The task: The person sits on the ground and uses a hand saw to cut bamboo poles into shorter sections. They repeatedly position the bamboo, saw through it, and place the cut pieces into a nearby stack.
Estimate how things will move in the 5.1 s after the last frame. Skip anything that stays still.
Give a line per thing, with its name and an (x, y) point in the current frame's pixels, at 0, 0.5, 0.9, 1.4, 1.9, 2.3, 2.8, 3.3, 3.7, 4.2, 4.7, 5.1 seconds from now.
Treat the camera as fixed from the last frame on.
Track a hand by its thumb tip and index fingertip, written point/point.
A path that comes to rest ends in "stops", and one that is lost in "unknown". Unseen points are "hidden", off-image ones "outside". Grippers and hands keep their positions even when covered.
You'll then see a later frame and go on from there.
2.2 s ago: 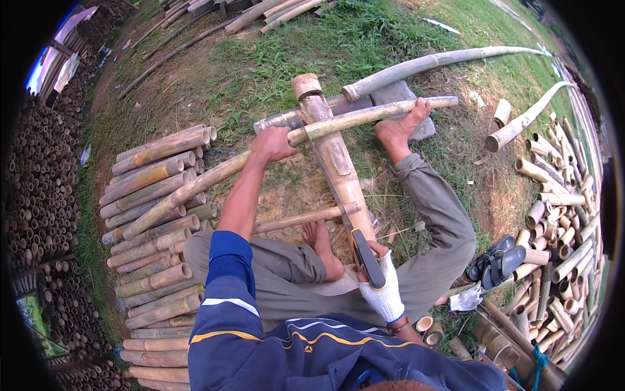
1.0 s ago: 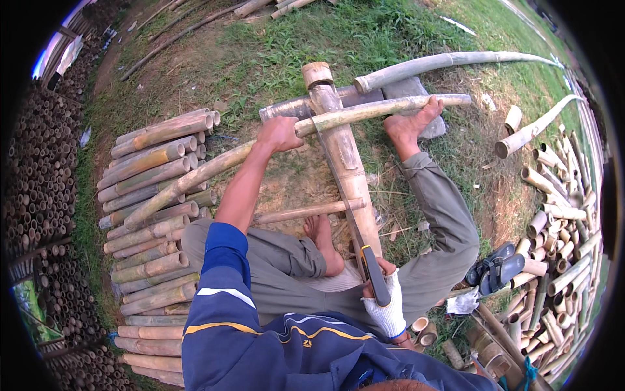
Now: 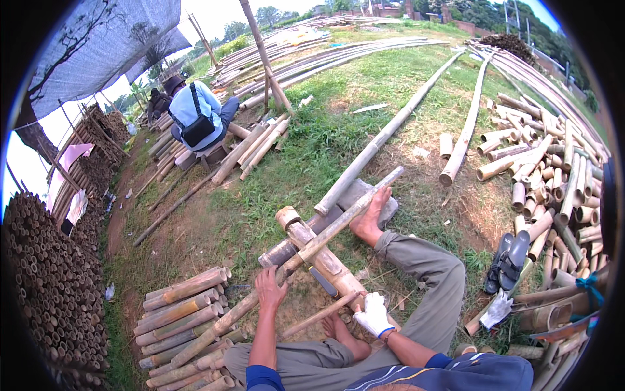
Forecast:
left hand: (286, 283)/(276, 267) (276, 294)/(264, 283) stops
right hand: (356, 308)/(362, 294) (357, 308)/(363, 291) (357, 303)/(360, 284) (349, 188)/(364, 136) (339, 176)/(342, 125) (348, 274)/(346, 252) (360, 300)/(368, 291) (360, 301)/(368, 290) (359, 301)/(368, 290) (354, 312)/(366, 293) (355, 314)/(367, 290) (356, 313)/(371, 287)

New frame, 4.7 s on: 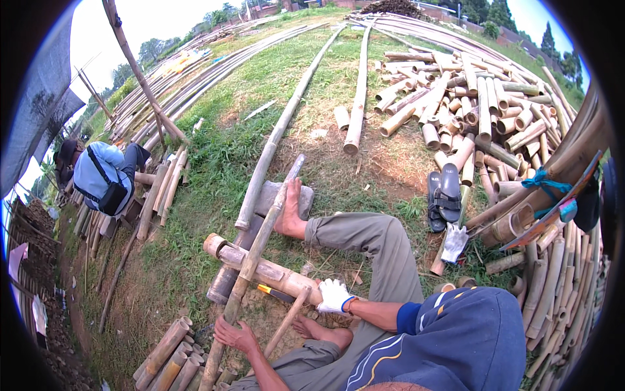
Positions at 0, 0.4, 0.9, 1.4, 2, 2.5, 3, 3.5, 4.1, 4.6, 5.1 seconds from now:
left hand: (237, 323)/(220, 316) (238, 321)/(222, 315) (240, 320)/(224, 314) (240, 319)/(223, 314) (243, 315)/(224, 310) (249, 295)/(234, 283) (247, 293)/(236, 282) (248, 293)/(236, 284) stops
right hand: (318, 308)/(318, 281) (319, 306)/(321, 276) (320, 305)/(323, 273) (320, 303)/(322, 273) (320, 302)/(322, 273) (319, 303)/(321, 275) (318, 304)/(318, 276) (319, 305)/(320, 276) (315, 306)/(317, 275) (315, 306)/(317, 274) (305, 292)/(299, 272)

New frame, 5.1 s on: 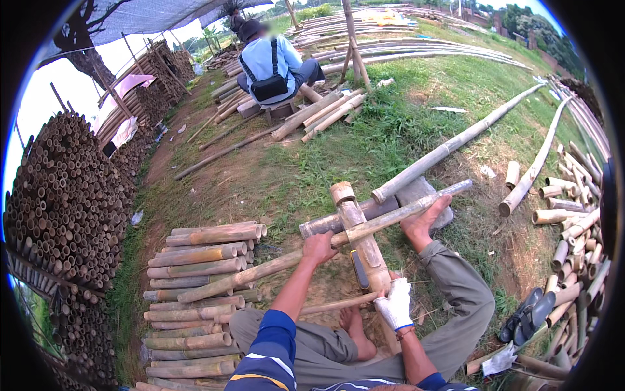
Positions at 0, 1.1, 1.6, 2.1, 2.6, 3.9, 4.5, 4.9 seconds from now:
hand saw with yellow and black handle: (352, 248) (362, 240) (356, 231) (351, 221) (359, 237) (364, 232) (367, 235) (363, 246)
long bamboo pole: (262, 270) (270, 273) (270, 271) (268, 273) (275, 270) (271, 261) (272, 262) (271, 269)
right hand: (381, 293)/(393, 274) (354, 278)/(365, 266) (354, 263)/(360, 248) (356, 255)/(360, 239) (368, 279)/(373, 255) (354, 273)/(362, 250) (358, 276)/(365, 251) (366, 286)/(372, 261)

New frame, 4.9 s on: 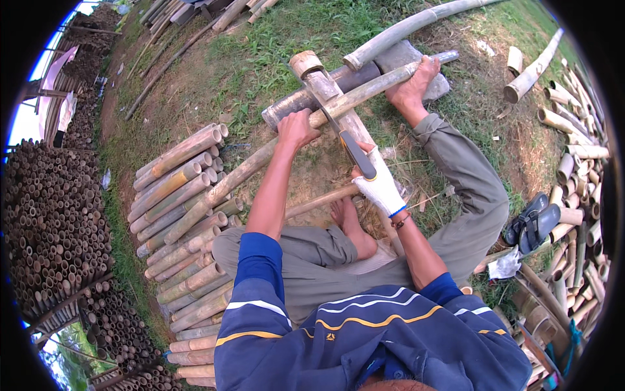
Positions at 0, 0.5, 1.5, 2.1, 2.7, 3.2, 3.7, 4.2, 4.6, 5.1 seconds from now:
hand saw with yellow and black handle: (341, 132) (369, 179) (356, 160) (342, 140) (351, 150) (345, 149) (320, 125) (290, 111) (305, 124) (305, 124)
long bamboo pole: (240, 174) (241, 172) (240, 176) (238, 171) (236, 172) (234, 170) (218, 192) (221, 199) (263, 191) (272, 188)
short narrow bamboo section: (385, 81) (388, 79) (389, 83) (386, 80) (390, 79) (385, 79) (380, 81) (380, 81) (400, 75) (392, 93)
left hand: (319, 130)/(311, 117) (318, 130)/(312, 119) (317, 131)/(311, 118) (310, 124)/(304, 110) (308, 126)/(304, 111) (306, 124)/(299, 111) (290, 151)/(282, 135) (283, 175)/(273, 153) (294, 186)/(286, 165) (295, 187)/(289, 167)
right hand: (354, 175)/(358, 143) (380, 225)/(382, 187) (370, 211)/(374, 178) (357, 191)/(361, 154) (362, 203)/(366, 167) (358, 201)/(365, 166) (330, 165)/(334, 137) (309, 163)/(313, 149) (325, 90)/(318, 95) (330, 192)/(330, 173)

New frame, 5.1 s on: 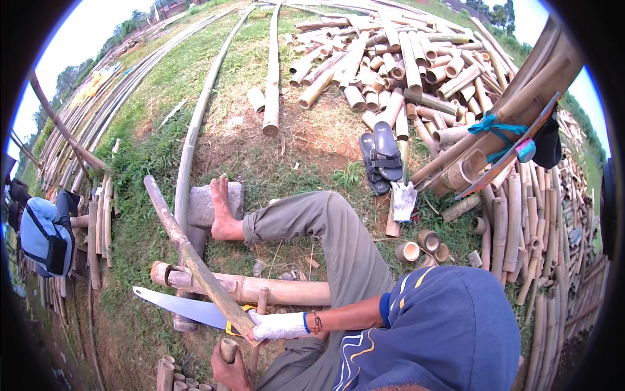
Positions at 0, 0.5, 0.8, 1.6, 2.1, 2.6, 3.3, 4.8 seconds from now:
long bamboo pole: (227, 367) (231, 357) (234, 354) (241, 355) outside outside outside outside
short narrow bamboo section: (192, 259) (221, 311) outside hidden hidden hidden hidden hidden
left hand: (237, 352)/(219, 346) (240, 351)/(223, 344) (244, 350)/(226, 342) (253, 348)/(230, 337) (257, 342)/(232, 332) (255, 341)/(229, 332) (255, 341)/(232, 332) (242, 353)/(208, 347)
right hand: (242, 336)/(236, 325) (260, 302)/(254, 306) (431, 37)/(391, 27) (271, 336)/(267, 333) (264, 333)/(259, 330) (248, 328)/(249, 329) (256, 334)/(250, 319) (231, 323)/(231, 322)

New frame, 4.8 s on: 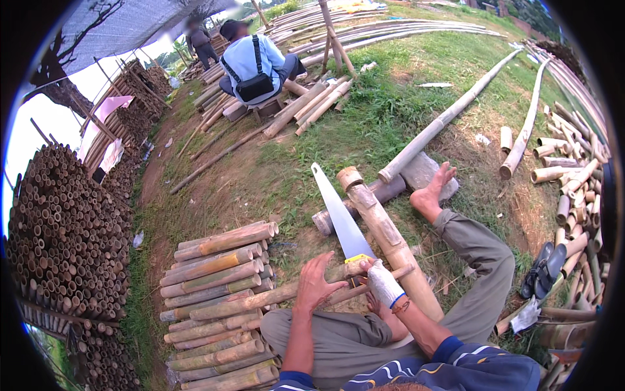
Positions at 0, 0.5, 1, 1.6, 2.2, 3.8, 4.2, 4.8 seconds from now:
long bamboo pole: (281, 293) (342, 239) (371, 213) (375, 208) (371, 212) (384, 208) (383, 209) (375, 208)
thin bamboo measuring stick: (356, 290) (356, 290) (356, 290) (356, 290) (352, 290) (397, 207) (383, 214) (370, 216)
left hand: (346, 284)/(332, 254) (291, 285)/(281, 271) (356, 237)/(349, 213) (341, 243)/(339, 219) (314, 254)/(297, 238) (330, 248)/(317, 235) (334, 248)/(321, 234) (335, 246)/(323, 235)
right hand: (365, 260)/(362, 259) (407, 213)/(400, 214) (380, 196)/(375, 198) (371, 265)/(371, 256) (374, 292)/(371, 282) (405, 179)/(411, 179) (393, 187)/(393, 190) (389, 196)/(389, 200)

